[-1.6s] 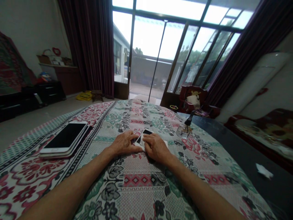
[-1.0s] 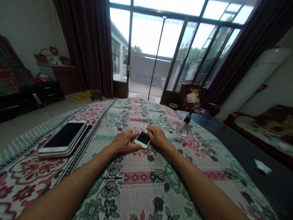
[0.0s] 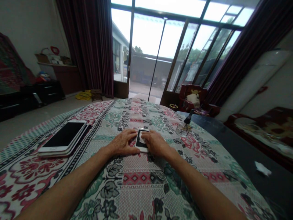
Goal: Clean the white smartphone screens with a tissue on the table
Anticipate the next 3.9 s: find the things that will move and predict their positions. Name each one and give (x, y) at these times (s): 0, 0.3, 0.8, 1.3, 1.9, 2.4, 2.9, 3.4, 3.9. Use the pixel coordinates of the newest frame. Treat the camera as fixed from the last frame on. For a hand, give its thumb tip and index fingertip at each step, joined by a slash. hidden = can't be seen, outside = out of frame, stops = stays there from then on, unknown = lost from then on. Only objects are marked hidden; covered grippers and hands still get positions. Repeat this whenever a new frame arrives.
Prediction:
white tissue: (142, 137) (144, 132) (145, 145) (146, 132) (143, 140) (141, 139) (140, 133) (140, 145) (140, 131)
right hand: (145, 140)/(144, 143) (147, 134)/(143, 135) (149, 146)/(149, 151) (149, 134)/(146, 137) (146, 144)/(145, 147) (144, 140)/(141, 143) (144, 135)/(140, 136) (144, 147)/(142, 150) (143, 133)/(139, 134)

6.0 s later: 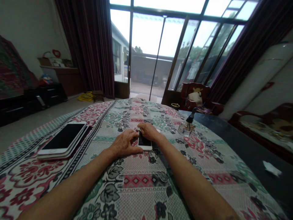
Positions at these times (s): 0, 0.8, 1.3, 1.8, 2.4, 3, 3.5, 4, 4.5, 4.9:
white tissue: (138, 128) (139, 131) (147, 129) (141, 132) (141, 129) (142, 131) (143, 141) (141, 127) (142, 140) (141, 133)
right hand: (142, 130)/(139, 131) (142, 131)/(138, 134) (149, 130)/(145, 132) (142, 132)/(138, 133) (144, 131)/(141, 134) (144, 133)/(141, 137) (146, 143)/(142, 146) (144, 129)/(141, 132) (146, 144)/(142, 147) (145, 135)/(140, 137)

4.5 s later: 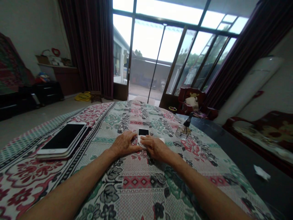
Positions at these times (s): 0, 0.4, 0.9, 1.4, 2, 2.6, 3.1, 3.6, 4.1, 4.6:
white tissue: (141, 142) (140, 135) (141, 133) (143, 144) (141, 132) (142, 142) (144, 131) (145, 147) (147, 133) (145, 141)
right hand: (145, 146)/(141, 149) (145, 138)/(139, 139) (145, 136)/(140, 138) (147, 145)/(140, 148) (144, 135)/(139, 137) (146, 142)/(139, 145) (148, 134)/(142, 133) (150, 149)/(142, 149) (149, 134)/(145, 134) (149, 142)/(146, 143)

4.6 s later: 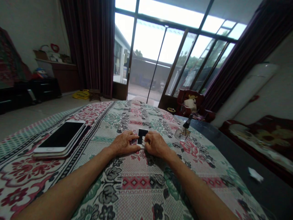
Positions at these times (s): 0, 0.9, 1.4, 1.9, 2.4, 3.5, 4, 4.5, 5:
white tissue: (145, 142) (144, 141) (142, 137) (142, 137) (141, 138) (141, 143) (148, 133) (147, 137) (145, 139)
left hand: (138, 147)/(138, 138) (138, 147)/(138, 140) (138, 147)/(137, 142) (138, 147)/(136, 142) (138, 147)/(135, 143) (138, 146)/(137, 141) (135, 141)/(137, 141) (141, 146)/(136, 137) (137, 145)/(136, 138)
right hand: (148, 142)/(145, 143) (147, 141)/(145, 147) (144, 138)/(142, 141) unknown

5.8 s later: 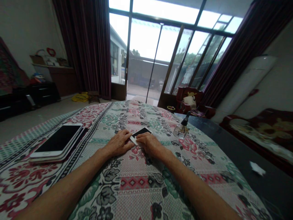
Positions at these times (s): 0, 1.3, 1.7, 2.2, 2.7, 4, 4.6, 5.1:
white tissue: (139, 141) (149, 132) (140, 138) (147, 133) (136, 140) (141, 135) (147, 134) (147, 136)
left hand: (133, 143)/(134, 138) (134, 145)/(135, 137) (139, 146)/(135, 138) (138, 145)/(134, 138) (136, 147)/(134, 139) (135, 146)/(134, 140) (131, 147)/(133, 141) (128, 141)/(132, 135)
right hand: (139, 143)/(136, 146) (153, 135)/(147, 137) (141, 142)/(139, 143) (151, 135)/(146, 136) (137, 146)/(135, 145) (143, 139)/(139, 140) (150, 136)/(145, 137) (152, 138)/(147, 138)

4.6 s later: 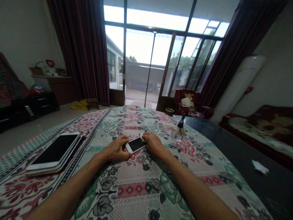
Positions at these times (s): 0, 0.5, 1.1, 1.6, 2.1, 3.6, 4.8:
white tissue: (144, 138) (145, 141) (144, 145) (137, 142) (136, 139) (139, 152) (135, 156)
left hand: (129, 153)/(131, 147) (125, 147)/(129, 140) (130, 146)/(129, 142) (135, 158)/(132, 140) (136, 160)/(131, 137) stops
right hand: (147, 140)/(143, 142) (149, 142)/(144, 143) (148, 146)/(145, 148) (140, 144)/(137, 146) (138, 143)/(135, 144) (141, 156)/(137, 157) (135, 159)/(131, 159)

